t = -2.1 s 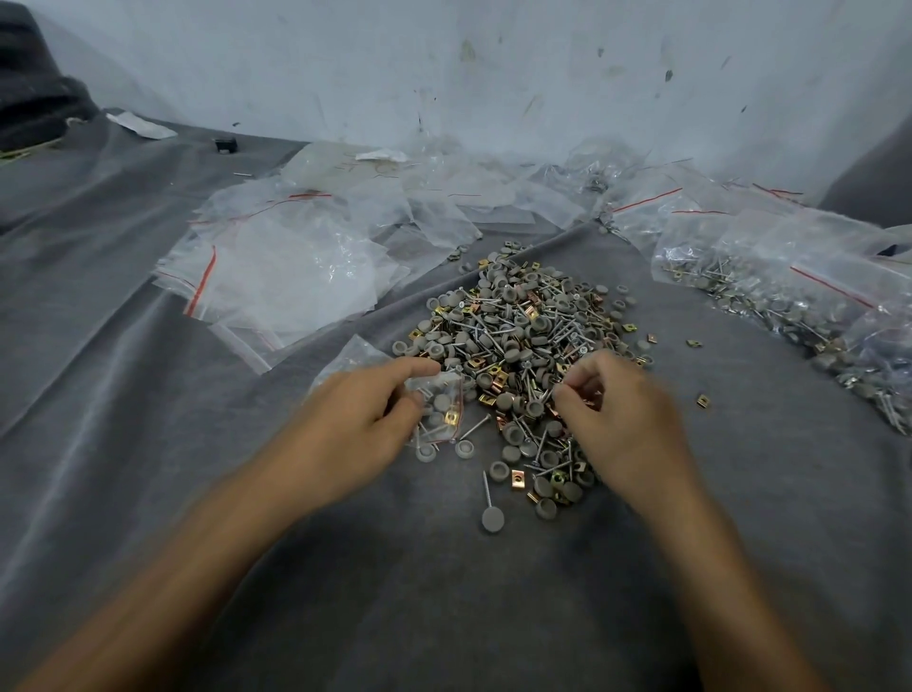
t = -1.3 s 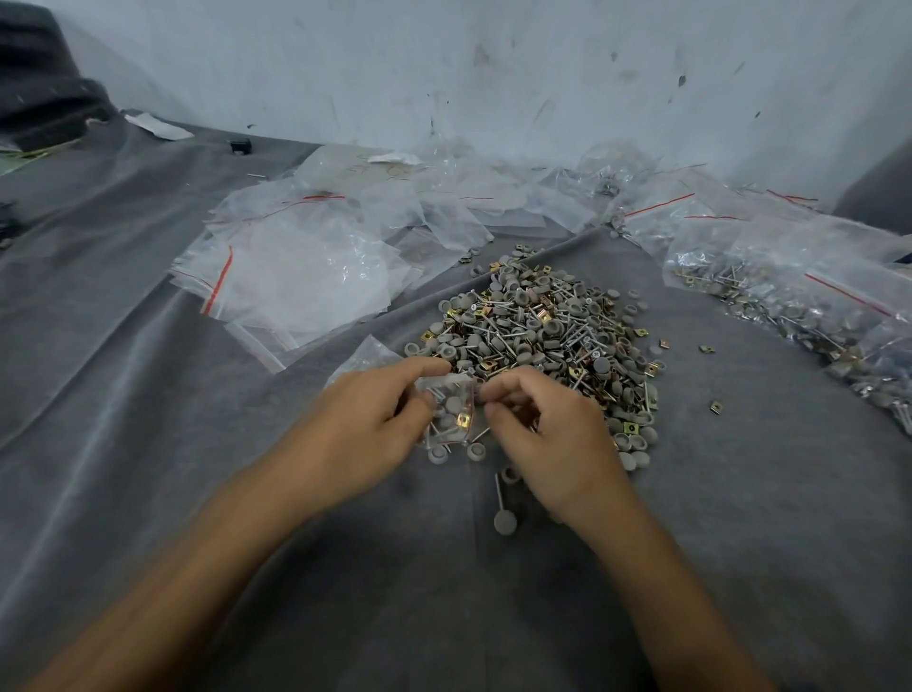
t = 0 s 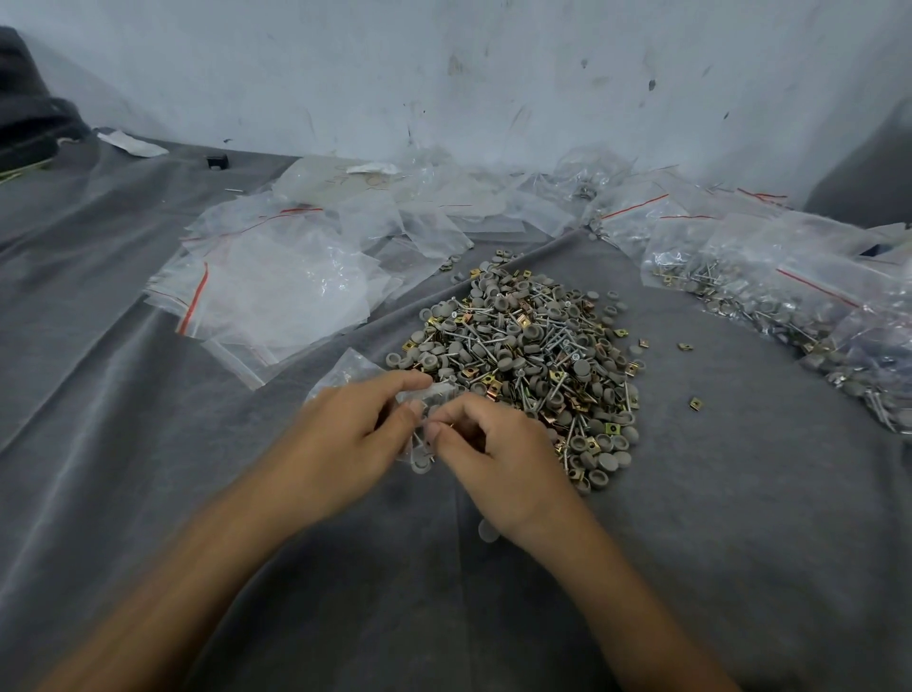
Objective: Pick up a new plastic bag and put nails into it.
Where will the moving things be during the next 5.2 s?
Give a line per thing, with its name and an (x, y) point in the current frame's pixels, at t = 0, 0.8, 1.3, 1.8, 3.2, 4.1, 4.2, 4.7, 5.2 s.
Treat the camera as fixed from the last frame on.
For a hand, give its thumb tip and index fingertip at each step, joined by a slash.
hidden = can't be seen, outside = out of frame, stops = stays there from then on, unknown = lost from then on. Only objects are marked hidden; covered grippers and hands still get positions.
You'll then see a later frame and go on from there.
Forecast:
left hand: (419, 399)/(438, 372) (413, 397)/(435, 370) (415, 387)/(435, 364) (295, 341)/(320, 340) (422, 408)/(442, 395) (408, 392)/(435, 354) (408, 392)/(434, 360) (399, 387)/(428, 354) (397, 384)/(427, 351)
right hand: (434, 424)/(428, 433) (549, 410)/(537, 410) (524, 409)/(526, 417) (463, 450)/(470, 456) (475, 427)/(481, 432) (450, 457)/(463, 458) (452, 441)/(466, 441) (453, 424)/(455, 432) (436, 460)/(437, 467)

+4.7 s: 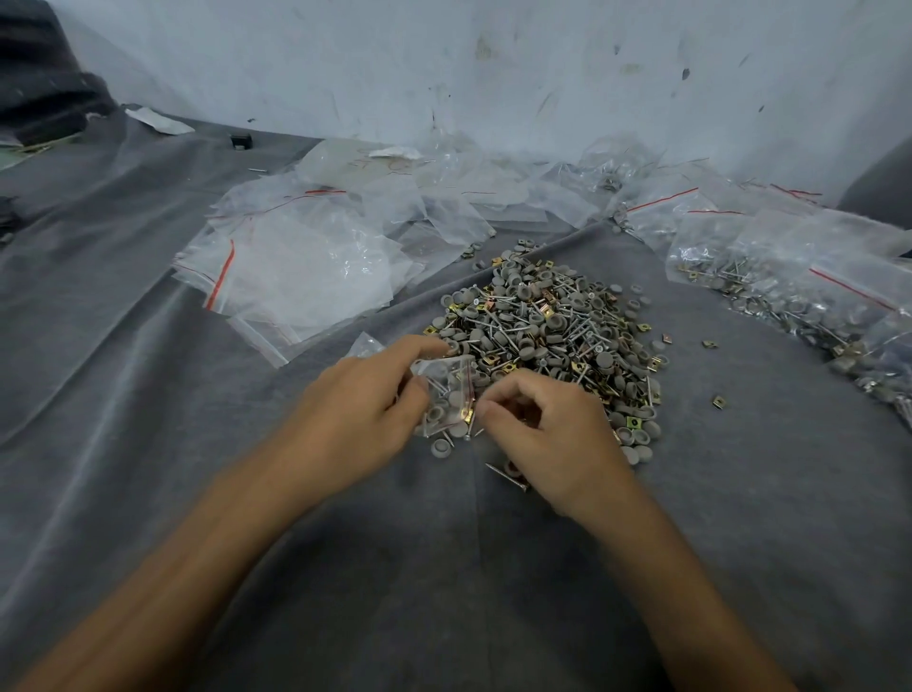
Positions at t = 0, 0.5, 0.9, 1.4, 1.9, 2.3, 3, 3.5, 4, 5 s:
clear zip bag with red seal: (415, 387) (413, 384) (412, 386) (411, 388) (411, 387) (413, 385) (452, 420) (483, 375) (476, 389) (474, 423)
left hand: (422, 370)/(452, 339) (421, 368)/(452, 336) (419, 367)/(450, 336) (421, 372)/(454, 342) (419, 368)/(449, 336) (420, 368)/(451, 336) (443, 407)/(479, 364) (474, 361)/(467, 354) (441, 327)/(451, 326) (475, 358)/(472, 354)
right hand: (475, 410)/(476, 418) (456, 445)/(456, 452) (463, 447)/(467, 451) (468, 399)/(454, 382) (453, 430)/(461, 408) (485, 411)/(485, 419) (458, 390)/(459, 353) (557, 320)/(515, 323) (534, 362)/(520, 356) (494, 378)/(495, 366)

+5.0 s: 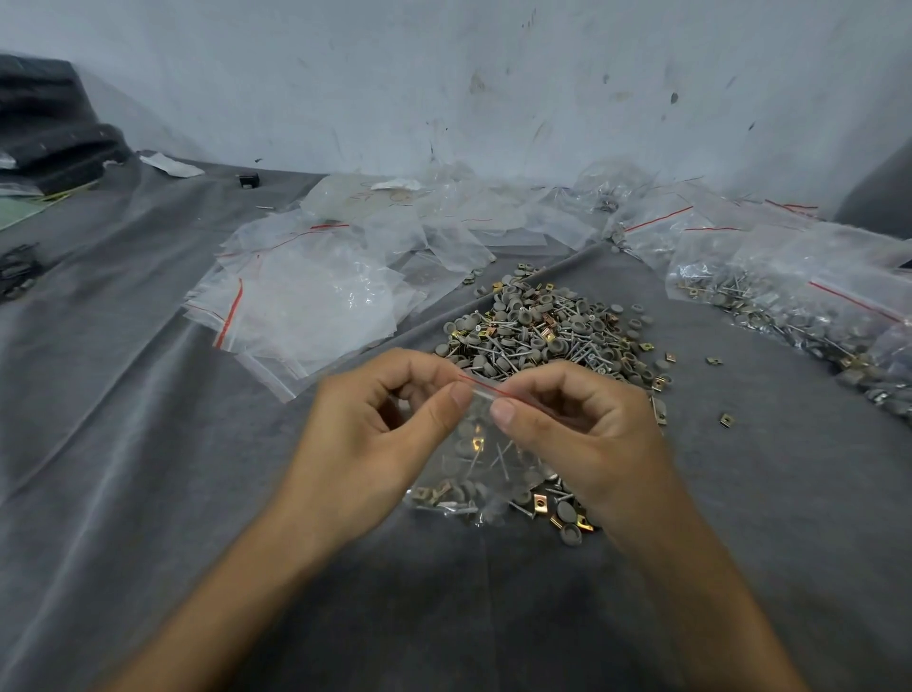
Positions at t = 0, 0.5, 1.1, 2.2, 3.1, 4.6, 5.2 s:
clear zip bag with red seal: (477, 454) (499, 463) (486, 466) (487, 473) (498, 464) hidden (482, 452)
left hand: (475, 391)/(473, 386) (494, 405)/(494, 398) (486, 400)/(486, 395) (481, 403)/(482, 401) (469, 395)/(469, 394) (473, 392)/(466, 377) (477, 414)/(474, 408)
right hand: (495, 410)/(495, 397) (499, 413)/(504, 422) (493, 408)/(491, 411) (485, 414)/(486, 413) (508, 414)/(506, 421) (518, 407)/(518, 403) (489, 419)/(481, 411)

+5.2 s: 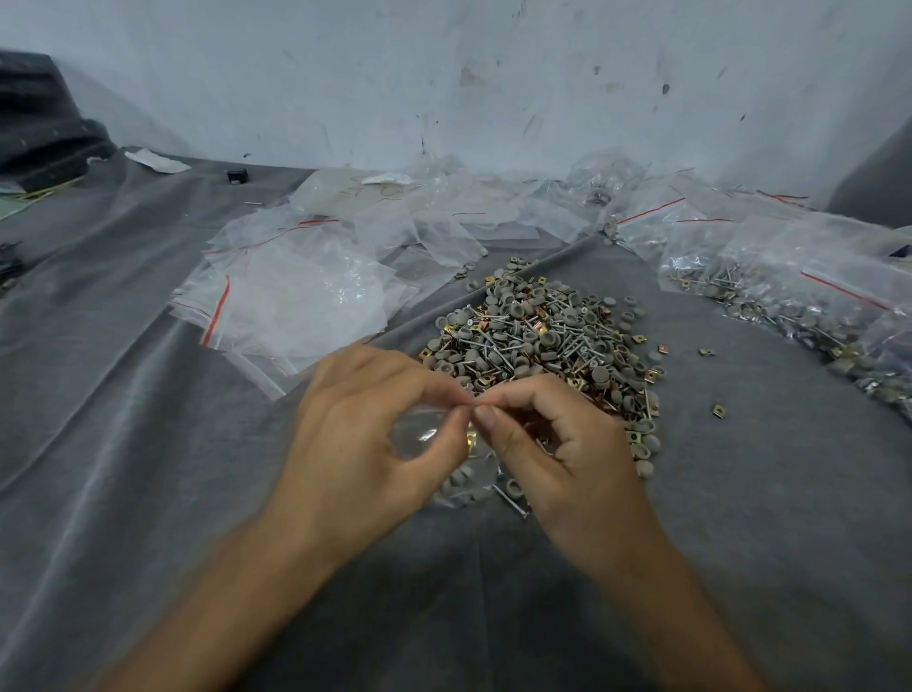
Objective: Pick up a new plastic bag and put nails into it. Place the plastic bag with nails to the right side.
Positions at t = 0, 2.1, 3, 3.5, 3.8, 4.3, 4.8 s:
clear zip bag with red seal: (456, 445) outside outside stops
clear zip bag with red seal: hidden hidden (418, 359) (517, 409) (505, 414) (464, 376) (390, 375)
left hand: (467, 408)/(464, 402) (409, 353)/(416, 375) (435, 409)/(447, 400) (374, 366)/(399, 359) (431, 397)/(449, 396) (368, 350)/(398, 324) (400, 385)/(417, 371)
right hand: (479, 413)/(472, 405) outside (509, 378)/(481, 399) (547, 389)/(532, 390) (560, 388)/(559, 387) (576, 370)/(575, 355) (548, 407)/(535, 394)

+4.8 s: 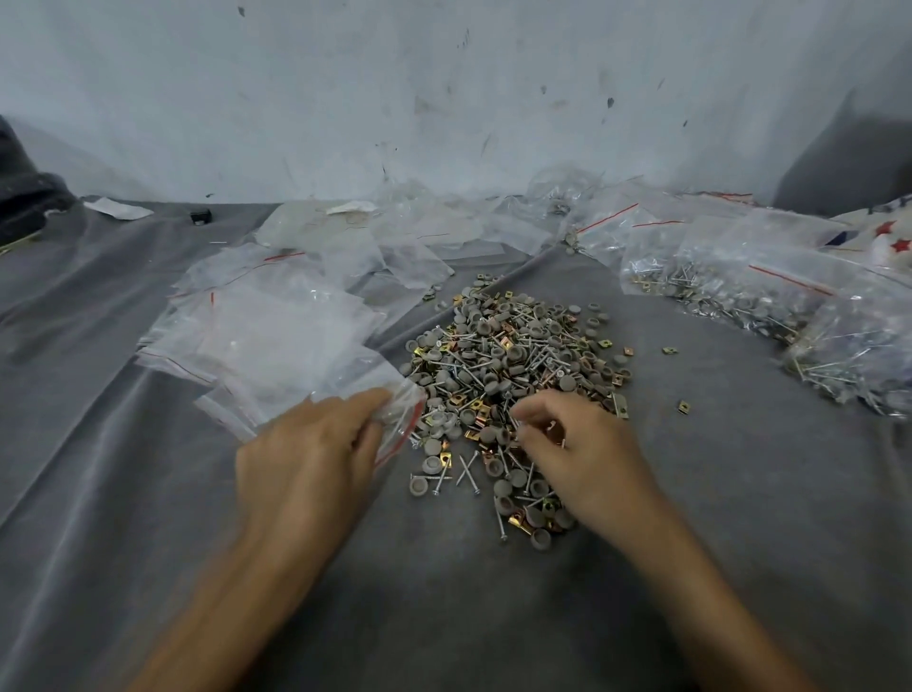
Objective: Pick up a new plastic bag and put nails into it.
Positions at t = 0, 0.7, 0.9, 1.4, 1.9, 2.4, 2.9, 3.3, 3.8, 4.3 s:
clear zip bag with red seal: (356, 407) (382, 417) (383, 423) (266, 343) (362, 421) (359, 427) (364, 424) (368, 425) (364, 418) (369, 426)
left hand: (365, 417)/(384, 400) (397, 443)/(436, 400) (410, 448)/(453, 410) (237, 357)/(273, 313) (396, 435)/(426, 405) (399, 441)/(446, 424) (398, 434)/(441, 414) (410, 440)/(450, 428) (384, 417)/(407, 391) (409, 440)/(439, 416)
right hand: (517, 422)/(504, 410) (468, 436)/(471, 435) (443, 464)/(434, 445) (523, 401)/(509, 392) (483, 427)/(478, 427) (435, 451)/(440, 448) (486, 469)/(486, 467) (460, 440)/(456, 444) (475, 514)/(477, 507) (445, 466)/(460, 458)

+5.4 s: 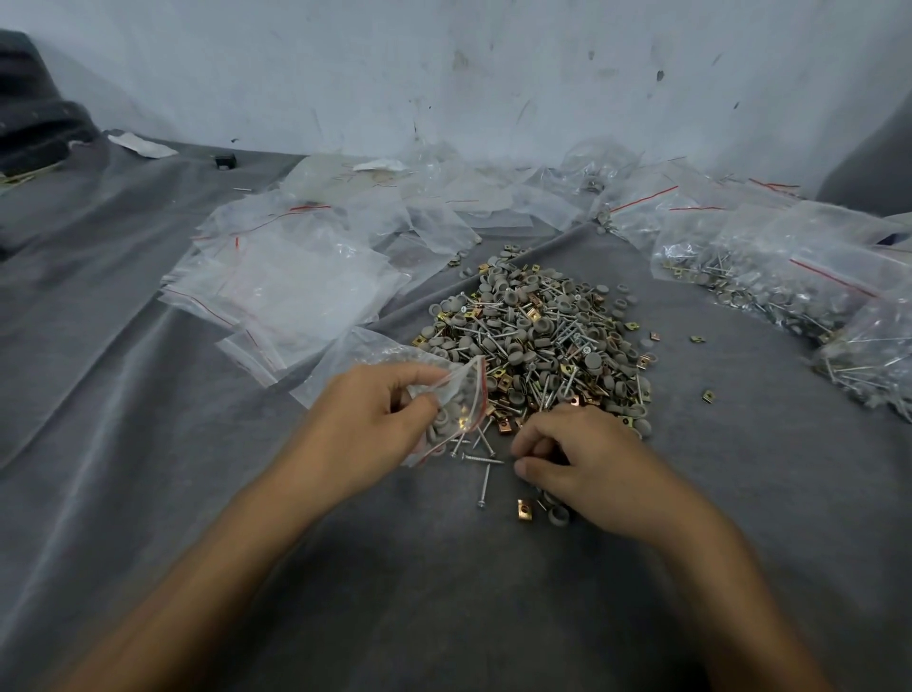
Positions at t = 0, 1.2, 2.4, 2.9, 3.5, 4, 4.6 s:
clear zip bag with red seal: (392, 385) (389, 382) (390, 389) (410, 392) (416, 394) (413, 383) (417, 392)
left hand: (435, 391)/(463, 375) (409, 368)/(429, 358) (432, 385)/(450, 374) (426, 384)/(457, 371) (404, 369)/(440, 357) (399, 365)/(427, 350) (423, 382)/(447, 367)
right hand: (513, 461)/(513, 458) (454, 444)/(439, 433) (471, 406)/(475, 392) (454, 457)/(423, 425) (469, 436)/(440, 393) (572, 355)/(575, 354) (519, 391)/(513, 390)

